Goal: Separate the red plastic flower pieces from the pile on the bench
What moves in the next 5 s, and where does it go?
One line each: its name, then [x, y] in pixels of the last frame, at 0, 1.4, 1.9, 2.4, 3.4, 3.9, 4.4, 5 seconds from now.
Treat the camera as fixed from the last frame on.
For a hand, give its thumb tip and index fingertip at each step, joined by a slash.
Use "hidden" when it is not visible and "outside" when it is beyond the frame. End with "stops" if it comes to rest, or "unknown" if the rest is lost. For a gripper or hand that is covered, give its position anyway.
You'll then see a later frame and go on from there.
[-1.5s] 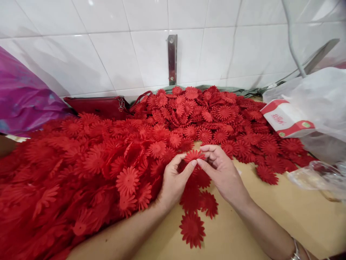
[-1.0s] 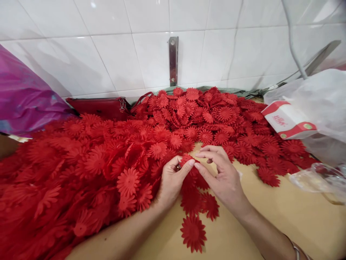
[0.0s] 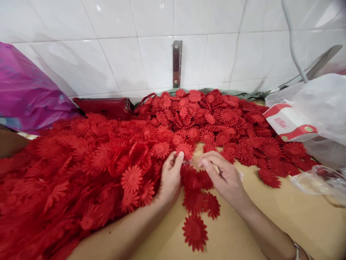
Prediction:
stack of red plastic flower pieces: [208, 164] [207, 150] [197, 158] [198, 157] [216, 160] [207, 150] [197, 160] [212, 149]
left hand: [186, 152]/[183, 156] [190, 155]/[181, 148] [199, 160]/[193, 159] [198, 161]/[194, 162] [184, 162]/[200, 170] [194, 158]/[188, 149] [202, 163]/[196, 166] [197, 160]/[193, 156]
right hand: [204, 162]/[199, 168] [211, 152]/[214, 150] [197, 163]/[202, 154] [199, 160]/[200, 153] [219, 150]/[211, 157] [208, 156]/[208, 154] [202, 161]/[200, 159] [213, 152]/[216, 143]

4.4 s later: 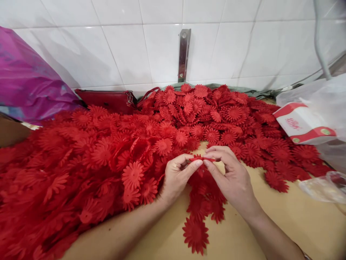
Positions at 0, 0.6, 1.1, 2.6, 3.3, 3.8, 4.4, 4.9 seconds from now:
stack of red plastic flower pieces: [201, 159] [218, 148] [210, 151] [203, 156] [206, 158] hidden hidden hidden
stack of red plastic flower pieces: hidden hidden hidden hidden hidden hidden [230, 146] [200, 161]
small bunch of red flower pieces: [205, 194] [205, 194] [205, 194] [205, 194] [210, 188] [196, 165] hidden hidden
left hand: [206, 163]/[200, 165] [201, 159]/[197, 155] [203, 166]/[204, 166] [192, 155]/[193, 172] [241, 233]/[242, 219] [206, 177]/[209, 175] [248, 244]/[248, 199] [228, 200]/[225, 191]
right hand: [207, 160]/[205, 158] [218, 151]/[222, 142] [210, 156]/[215, 144] [205, 159]/[204, 159] [213, 156]/[208, 156] [213, 149]/[216, 143] [220, 142]/[222, 144] [202, 154]/[202, 159]

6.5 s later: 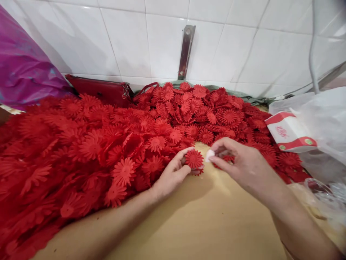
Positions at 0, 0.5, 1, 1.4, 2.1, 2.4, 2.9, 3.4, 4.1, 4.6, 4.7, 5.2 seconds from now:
small white tissue wad: [210, 155] [194, 158] [207, 149] [201, 154] [194, 155] [199, 155] [204, 154] [203, 152] [205, 153] [235, 178] [241, 186] [242, 185]
left hand: [197, 167]/[197, 149] [200, 165]/[199, 151] [196, 163]/[197, 151] [192, 160]/[197, 161] [196, 160]/[192, 149] [194, 158]/[190, 147] [195, 159]/[192, 148] [193, 157]/[191, 148] [198, 162]/[196, 151] [197, 161]/[192, 150] stops
right hand: [210, 158]/[212, 156] [197, 159]/[193, 157] [209, 149]/[207, 147] [205, 156]/[202, 151] [202, 160]/[193, 155] [204, 158]/[196, 153] [204, 159]/[199, 152] [206, 155]/[201, 149] [204, 158]/[202, 152] [232, 177]/[229, 176] [233, 176]/[229, 170] [193, 167]/[193, 153]

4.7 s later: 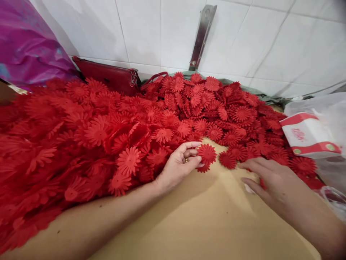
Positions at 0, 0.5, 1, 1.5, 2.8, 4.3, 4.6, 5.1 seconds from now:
stack of red plastic flower pieces: [207, 154] [207, 158] [219, 156] [238, 171] [225, 180] [244, 189] [230, 184] [221, 169]
left hand: [206, 159]/[201, 146] [205, 156]/[198, 146] [205, 152]/[200, 149] [207, 153]/[202, 151] [220, 190]/[234, 170] [232, 193]/[247, 172] [223, 183]/[233, 178] [217, 173]/[220, 164]
right hand: [241, 176]/[236, 170] [200, 162]/[200, 148] [215, 155]/[210, 150] [223, 157]/[218, 168] unknown

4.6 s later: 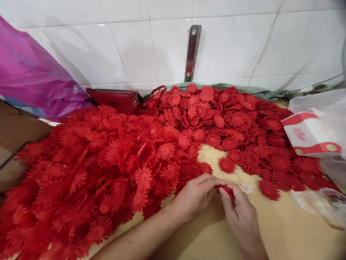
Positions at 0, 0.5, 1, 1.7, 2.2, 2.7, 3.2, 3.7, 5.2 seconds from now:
stack of red plastic flower pieces: [226, 191] [217, 177] [218, 179] [216, 181] [214, 177] hidden hidden hidden hidden
large heap of loose red flower pieces: [100, 173] [100, 173] [100, 173] [100, 173] [100, 173] [86, 176] [67, 162] [70, 154] [101, 168]
left hand: [218, 190]/[228, 185] [214, 181]/[216, 173] [216, 184]/[220, 177] [217, 183]/[217, 180] [214, 179]/[215, 176] [183, 152]/[182, 148] [149, 144]/[148, 138] [148, 149]/[148, 146] [219, 174]/[219, 171]
right hand: [221, 190]/[219, 191] [224, 185]/[227, 174] [222, 184]/[223, 181] [222, 185]/[219, 180] [221, 186]/[220, 176] [222, 186]/[220, 179] [220, 187]/[217, 181] [219, 187]/[216, 181] [238, 187]/[232, 177]

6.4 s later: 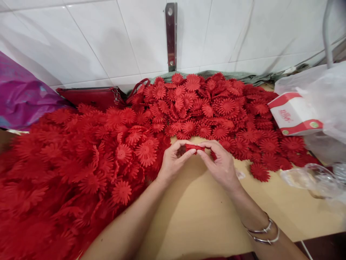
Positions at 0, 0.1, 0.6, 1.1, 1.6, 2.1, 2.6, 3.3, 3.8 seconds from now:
left hand: [196, 151]/[194, 145] [194, 149]/[192, 145] [192, 147]/[192, 143] [195, 148]/[195, 153] [199, 154]/[198, 146] [195, 149]/[194, 146] [198, 152]/[195, 145] [198, 153]/[190, 142] [197, 151]/[190, 143]
right hand: [200, 151]/[198, 146] [201, 150]/[198, 143] [198, 153]/[199, 139] [197, 153]/[196, 147] [199, 152]/[200, 149] [200, 151]/[197, 146] [201, 149]/[198, 147] stops

